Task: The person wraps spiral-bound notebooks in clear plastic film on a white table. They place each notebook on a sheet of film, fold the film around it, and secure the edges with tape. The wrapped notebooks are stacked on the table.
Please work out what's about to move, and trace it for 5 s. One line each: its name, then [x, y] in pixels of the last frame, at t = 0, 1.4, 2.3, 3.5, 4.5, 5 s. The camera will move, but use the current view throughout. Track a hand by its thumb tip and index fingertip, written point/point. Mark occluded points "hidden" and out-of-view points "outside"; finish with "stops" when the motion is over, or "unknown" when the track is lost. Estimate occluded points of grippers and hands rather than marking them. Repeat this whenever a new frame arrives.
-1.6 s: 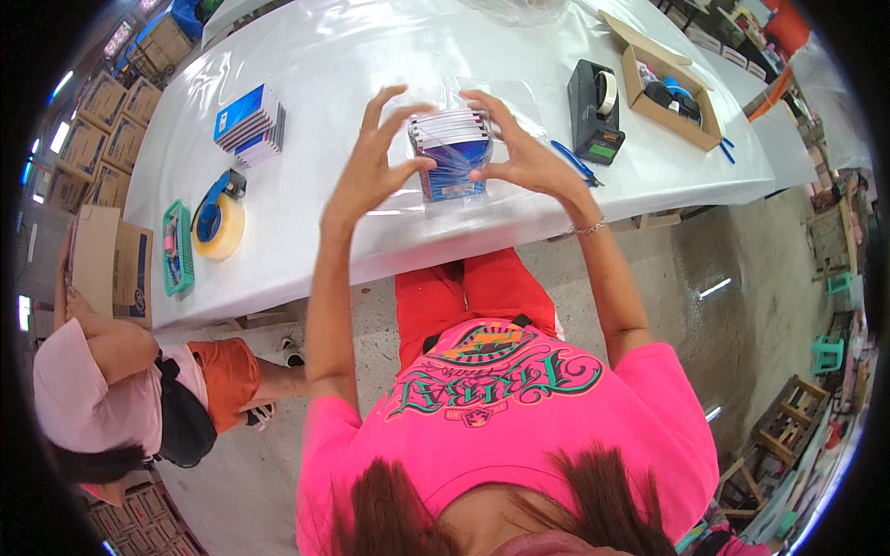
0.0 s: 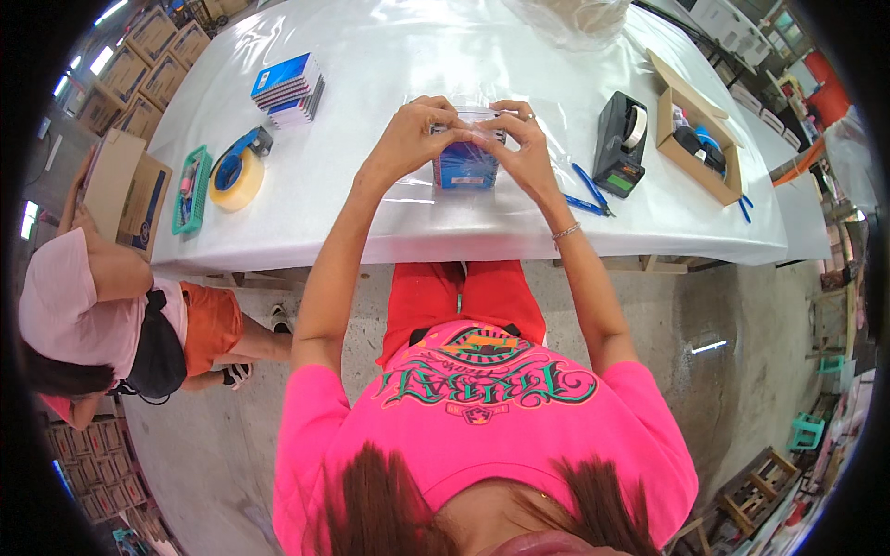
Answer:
plastic-wrapped notebook stack with purple and blue covers: [467, 153] [468, 155] [478, 151] [477, 151] [478, 155] [485, 142]
left hand: [461, 135]/[467, 126] [466, 145]/[472, 128] [470, 145]/[474, 136] [473, 155]/[485, 113] [475, 161]/[467, 111] [505, 171]/[505, 115]
right hand: [477, 141]/[479, 126] [489, 143]/[495, 119] [645, 184]/[639, 193] [487, 128]/[499, 150] [499, 136]/[504, 99] [635, 150]/[626, 145]

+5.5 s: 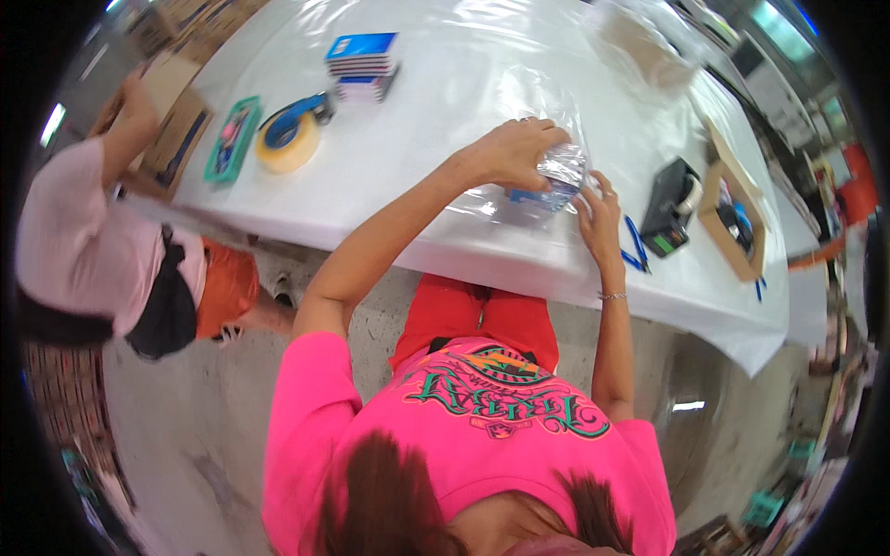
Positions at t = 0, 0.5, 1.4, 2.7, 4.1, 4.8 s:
plastic-wrapped notebook stack with purple and blue covers: [548, 174] [339, 163] stops
stack of blue spiral notebooks: [362, 54] [362, 54] [357, 56] [528, 174] stops
clear plastic film sheet: hidden [497, 176] [501, 180] [519, 210] stops
left hand: [540, 185]/[558, 138] [337, 201]/[334, 165] [346, 45]/[337, 61] [523, 150]/[520, 153] [490, 197]/[495, 177] [513, 152]/[492, 143]
right hand: [576, 198]/[576, 180] [568, 186]/[568, 167] [568, 176]/[571, 161] [586, 173]/[590, 165] [545, 219]/[549, 200] [549, 168]/[556, 160]

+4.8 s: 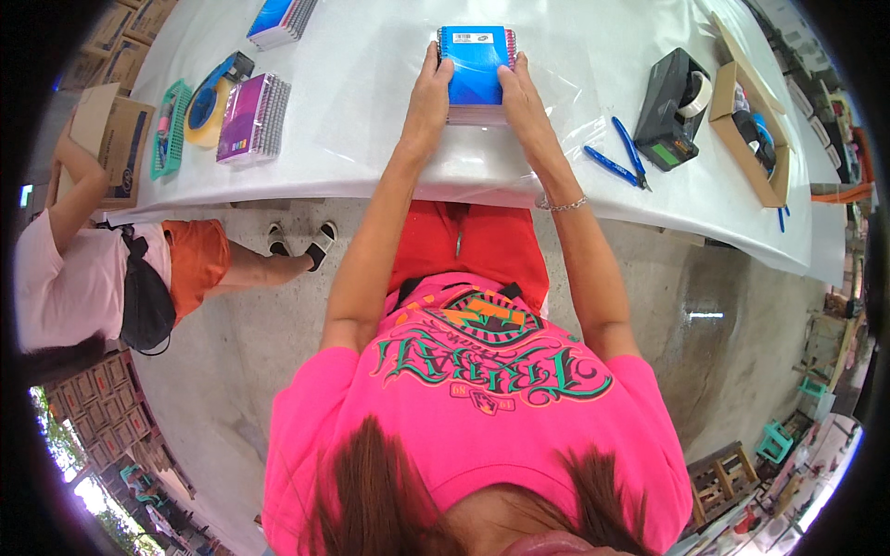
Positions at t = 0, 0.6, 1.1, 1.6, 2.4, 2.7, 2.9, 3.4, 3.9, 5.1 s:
stack of blue spiral notebooks: [476, 72] [478, 75] [478, 75] [478, 75] [482, 77] [483, 79] [484, 78] [487, 77] [487, 83] [493, 78]
clear plastic film sheet: [466, 118] [474, 109] [478, 103] [476, 105] [476, 97] [478, 91] [479, 90] [476, 86] [476, 87] [486, 89]
left hand: [454, 54]/[435, 48] [408, 93]/[387, 87] [401, 87]/[389, 86] [409, 62]/[400, 70] [458, 38]/[447, 43] [475, 51]/[460, 59] [458, 58]/[456, 55] [475, 96]/[476, 44] [482, 106]/[481, 50] [472, 88]/[465, 54]
right hand: [504, 67]/[520, 57] [571, 103]/[592, 95] [572, 106]/[597, 74] [565, 77]/[573, 64] [499, 44]/[503, 54] [493, 60]/[493, 53] [492, 61]/[494, 54] [496, 50]/[495, 57] [482, 55]/[485, 61] [697, 127]/[709, 136]

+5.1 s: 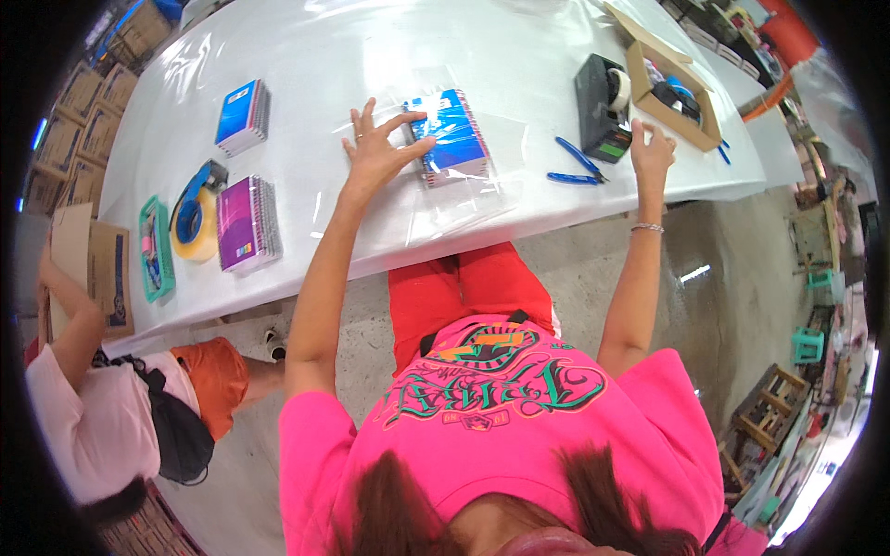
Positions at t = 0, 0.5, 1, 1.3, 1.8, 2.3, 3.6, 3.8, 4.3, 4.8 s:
stack of blue spiral notebooks: [448, 136] [442, 136] [443, 137] [447, 138] [448, 133] [442, 135] [447, 132] [446, 120] [440, 151] [439, 159]
clear plastic film sheet: [451, 147] [446, 147] [445, 148] [450, 149] [452, 145] [446, 146] [447, 137] [446, 120] [439, 148] [437, 150]
blue-handled cutting pliers: [578, 167] [578, 167] [578, 167] [578, 167] [578, 167] [568, 164] [526, 124] stops
left hand: [434, 150]/[416, 122] [434, 148]/[415, 119] [434, 150]/[416, 119] [438, 149]/[417, 116] [432, 147]/[403, 131] [429, 143]/[410, 125] [431, 119]/[399, 109] [436, 135]/[383, 100] [440, 157]/[394, 116] [425, 140]/[425, 119]
right hand: [622, 113]/[634, 115] [623, 120]/[623, 126] [561, 123]/[565, 131] [430, 128]/[440, 128] [433, 136]/[463, 120] [570, 184]/[571, 171] [464, 125]/[467, 100] [475, 136]/[489, 81] [464, 160]/[481, 106] [457, 136]/[451, 120]

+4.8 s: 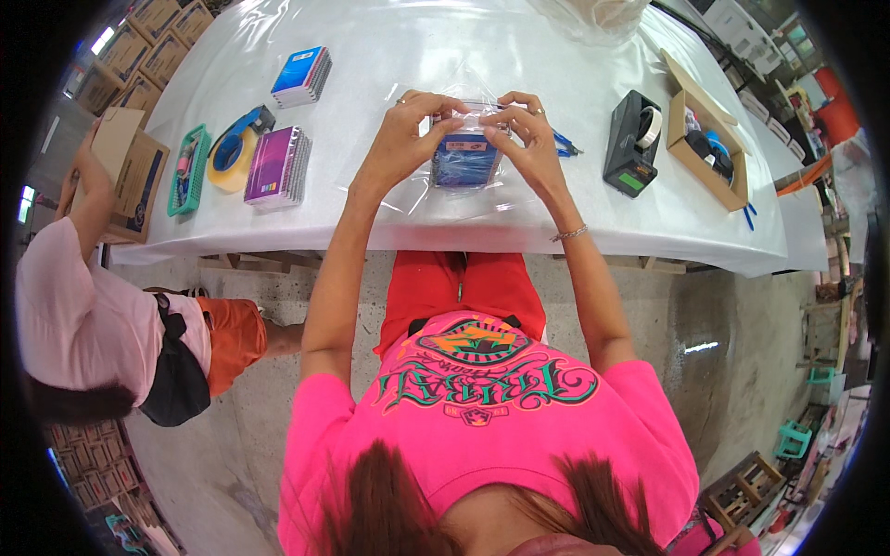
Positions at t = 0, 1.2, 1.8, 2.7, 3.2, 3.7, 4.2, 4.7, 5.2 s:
stack of blue spiral notebooks: [466, 150] [466, 146] [473, 145] [478, 143] [472, 141] [472, 142] [472, 147] [462, 122] [455, 141]
clear plastic film sheet: [466, 142] [467, 140] [475, 140] [480, 138] [475, 137] [474, 137] [476, 144] [462, 122] [455, 138]
black desktop tape dispenser: [633, 143] [633, 143] [631, 141] [600, 126] stops
left hand: [457, 129]/[462, 111] [456, 133]/[467, 117] [463, 143]/[474, 128] [469, 144]/[469, 144] [459, 146]/[468, 144] [460, 150]/[481, 119] [500, 150]/[509, 88] [442, 161]/[412, 112] [433, 91]/[432, 85]
right hand: [487, 134]/[486, 119] [488, 136]/[478, 117] [654, 158]/[649, 170] [630, 190]/[627, 200] [481, 131]/[484, 152] [480, 133]/[484, 155] [464, 197]/[480, 204] [473, 148]/[496, 86] [501, 89]/[501, 76]

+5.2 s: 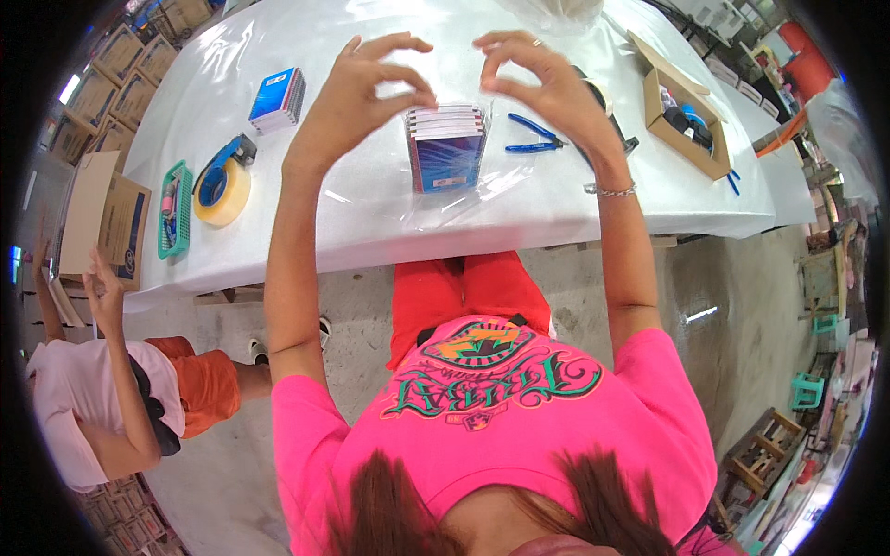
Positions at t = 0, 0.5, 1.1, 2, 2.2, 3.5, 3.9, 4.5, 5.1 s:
left hand: [423, 100]/[422, 94] [367, 56]/[366, 33] [438, 151]/[436, 126] [435, 117]/[433, 103] [432, 120]/[439, 111] [441, 145]/[442, 136] [452, 145]/[451, 135] [451, 146]/[449, 138] [454, 150]/[463, 119]
right hand: [491, 92]/[489, 79] [516, 54]/[505, 42] [455, 158]/[457, 128] [463, 116]/[450, 104] [464, 130]/[451, 114] [647, 133]/[640, 142] [661, 182]/[664, 189] [464, 121]/[473, 138] [464, 132]/[483, 150]

